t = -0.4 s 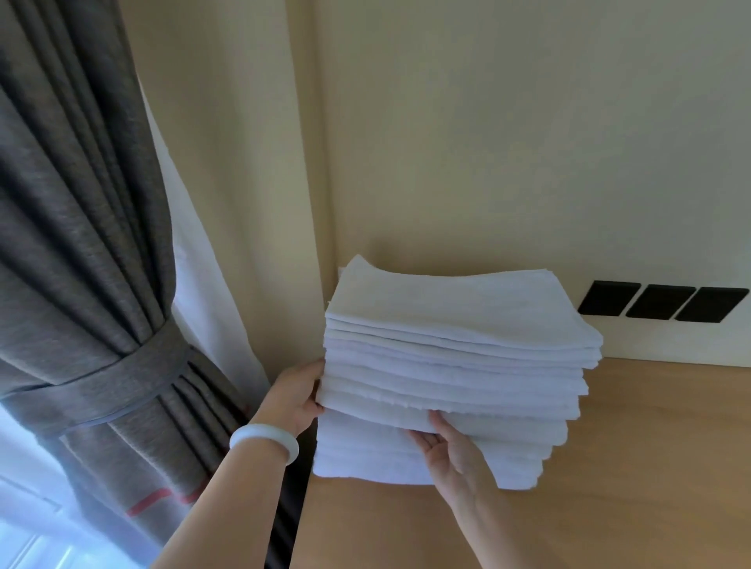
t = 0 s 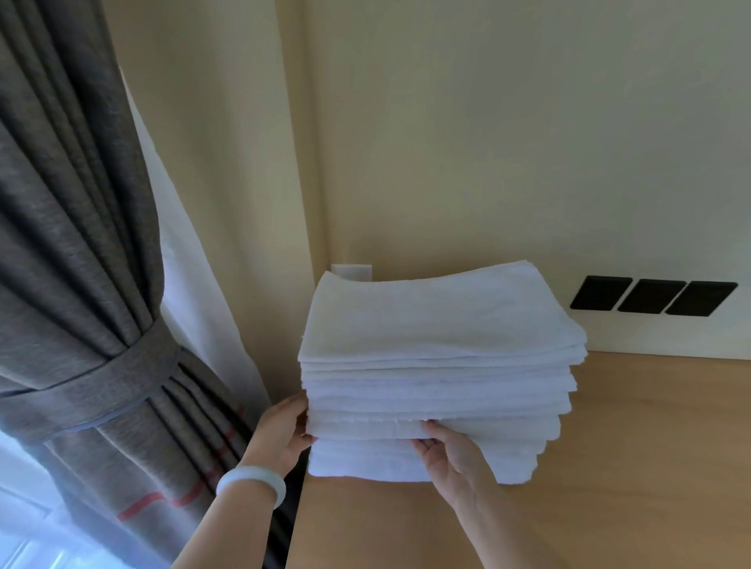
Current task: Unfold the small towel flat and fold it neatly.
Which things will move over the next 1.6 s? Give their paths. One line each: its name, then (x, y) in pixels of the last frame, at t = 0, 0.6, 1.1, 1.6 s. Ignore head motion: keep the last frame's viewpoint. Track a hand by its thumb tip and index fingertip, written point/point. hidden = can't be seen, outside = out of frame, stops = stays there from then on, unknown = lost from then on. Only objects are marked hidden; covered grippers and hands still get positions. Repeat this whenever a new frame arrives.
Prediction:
left hand: (314, 400)/(323, 398) (331, 422)/(349, 433) (337, 458)/(352, 463) (384, 346)/(372, 310)
right hand: (418, 426)/(420, 407) (517, 463)/(502, 462) (528, 469)/(509, 475) (484, 338)/(494, 309)

